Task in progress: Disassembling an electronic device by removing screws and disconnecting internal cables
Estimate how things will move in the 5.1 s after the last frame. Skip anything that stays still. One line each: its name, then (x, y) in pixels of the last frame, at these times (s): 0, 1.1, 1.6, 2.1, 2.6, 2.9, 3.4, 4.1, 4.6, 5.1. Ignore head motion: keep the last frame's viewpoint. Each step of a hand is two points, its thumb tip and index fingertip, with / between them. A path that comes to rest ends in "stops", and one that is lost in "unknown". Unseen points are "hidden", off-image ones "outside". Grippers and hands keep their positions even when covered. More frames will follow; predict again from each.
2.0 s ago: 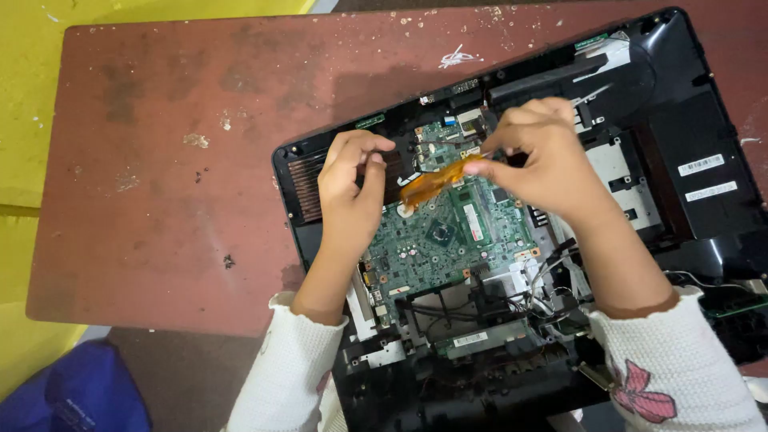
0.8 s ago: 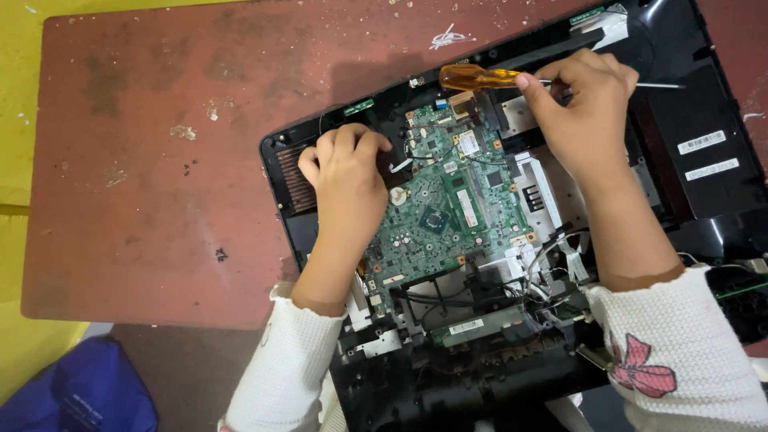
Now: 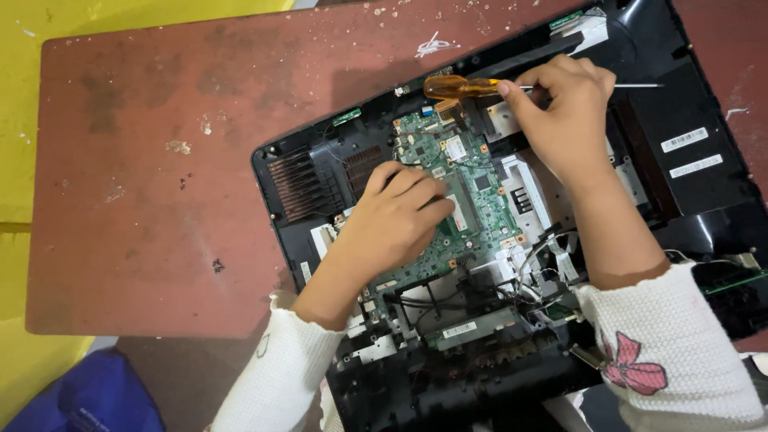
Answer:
orange-handled screwdriver: (506, 88) hidden (575, 174) stops
black internal cable: (422, 304) (422, 304) (422, 304) (419, 302) (415, 300) (413, 299) (412, 306) stops
left hand: (431, 211)/(446, 209) (357, 367)/(356, 344) (345, 372)/(355, 343) (346, 369)/(360, 345) (345, 370)/(365, 354) (345, 370)/(364, 354) (345, 371)/(368, 356) (377, 381)/(370, 351) stops
right hand: (502, 87)/(512, 91) (564, 55)/(577, 73) (578, 173)/(574, 156) (401, 320)/(402, 300) (390, 304)/(400, 297) (398, 303)/(407, 289) (390, 296)/(401, 295) (377, 303)/(387, 305) (384, 298)/(394, 307) (381, 295)/(390, 305)

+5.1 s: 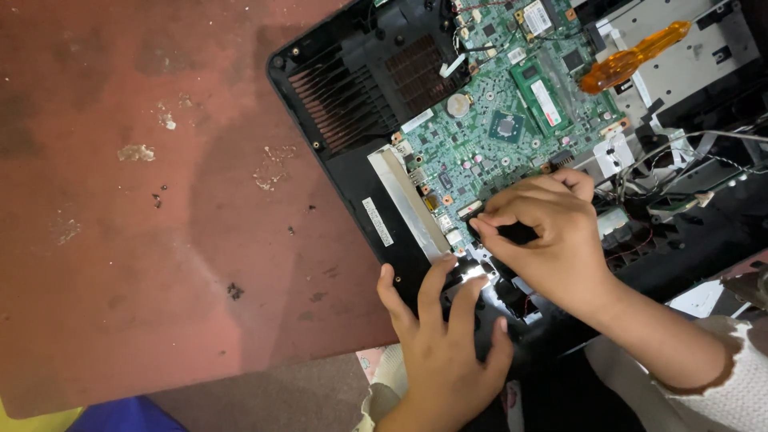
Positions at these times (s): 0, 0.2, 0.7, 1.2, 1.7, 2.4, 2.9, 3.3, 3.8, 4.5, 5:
left hand: (501, 319)/(482, 284) (501, 318)/(485, 283) (503, 323)/(483, 288) (472, 232)/(458, 219) (467, 227)/(461, 219) (463, 221)/(464, 218) (464, 218)/(465, 219) (467, 226)/(460, 217) (468, 230)/(459, 216) (472, 233)/(462, 217) (463, 220)/(466, 217)
right hand: (471, 222)/(488, 231) (472, 223)/(486, 227) (484, 223)/(492, 233) (486, 225)/(504, 238) (483, 227)/(491, 229) (505, 216)/(494, 195) (507, 200)/(501, 211) (492, 233)/(501, 221) (481, 228)/(490, 225) (477, 225)/(493, 231) (490, 201)/(484, 208)

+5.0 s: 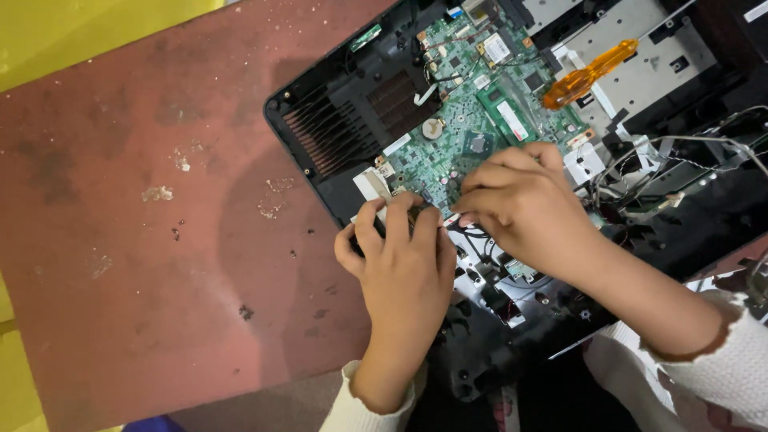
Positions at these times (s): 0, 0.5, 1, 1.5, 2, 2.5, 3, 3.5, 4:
black internal cable: (478, 233) (477, 235) (479, 248) (494, 244) (479, 232) (486, 231) (480, 232) stops
left hand: (435, 227)/(436, 225) (436, 230)/(436, 226) (436, 236)/(432, 228) (446, 240)/(453, 238) (526, 332)/(514, 301) (525, 332)/(513, 301) (519, 330)/(510, 301) stops
right hand: (463, 210)/(457, 217) (468, 203)/(461, 219) (458, 227)/(461, 219) (764, 113)/(752, 111) (512, 257)/(485, 254) (525, 250)/(512, 244) (525, 263)/(510, 261) (550, 245)/(509, 268) (519, 251)/(511, 263)

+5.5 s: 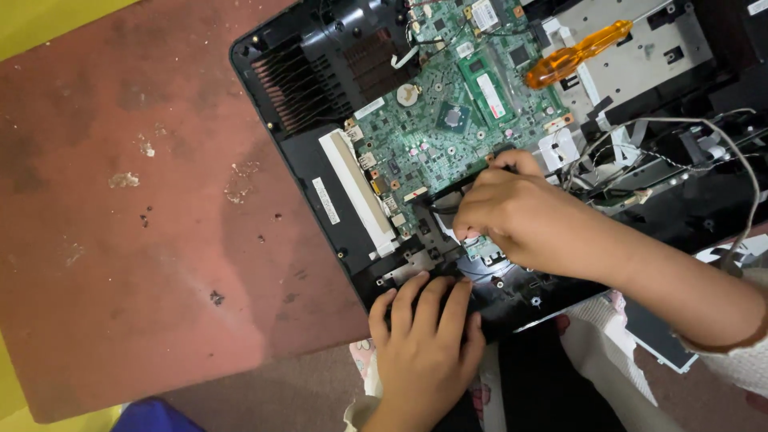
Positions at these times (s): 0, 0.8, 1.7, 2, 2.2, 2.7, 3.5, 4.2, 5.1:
left hand: (472, 313)/(466, 284) (475, 314)/(469, 284) (476, 310)/(468, 282) (478, 310)/(468, 283) (479, 314)/(470, 284) (482, 320)/(470, 292) (485, 321)/(478, 287) (495, 272)/(476, 231) (498, 256)/(476, 242)
right hand: (493, 224)/(470, 244) (476, 237)/(472, 250) (481, 240)/(462, 236) (481, 245)/(470, 247) (479, 251)/(460, 238) (473, 257)/(478, 257) (735, 235)/(721, 222) outside (601, 215)/(597, 206)

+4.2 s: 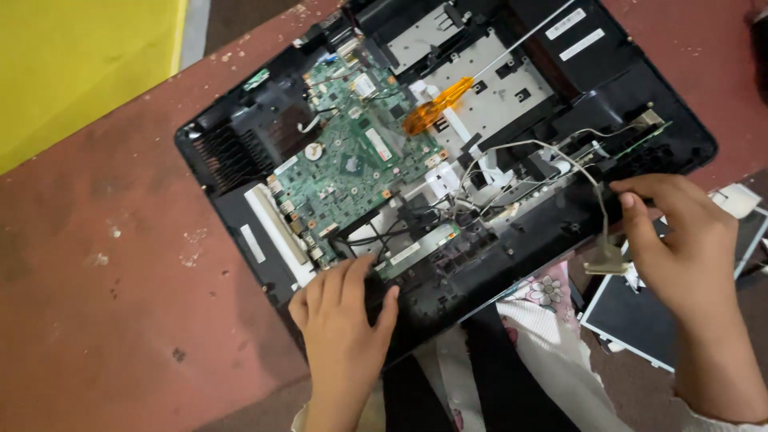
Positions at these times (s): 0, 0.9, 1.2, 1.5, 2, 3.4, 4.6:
right hand: (632, 191)/(617, 191) (463, 230)/(462, 223) (453, 247)/(451, 235) (437, 245)/(434, 225) (440, 235)/(437, 225) (437, 164)/(437, 152) (433, 168)/(429, 162)

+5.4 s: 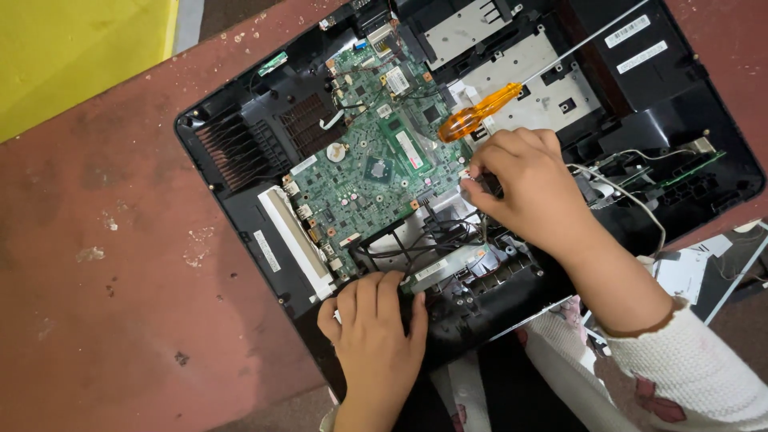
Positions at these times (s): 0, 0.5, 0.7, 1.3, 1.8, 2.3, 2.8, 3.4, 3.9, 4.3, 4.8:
right hand: (465, 185)/(480, 177) (463, 181)/(475, 173) (491, 172)/(474, 176) (488, 176)/(465, 174) (489, 171)/(467, 172) (466, 190)/(469, 174) (460, 191)/(462, 186) (470, 184)/(475, 176) (476, 180)/(479, 175) (468, 181)/(470, 176) (470, 173)/(474, 177)

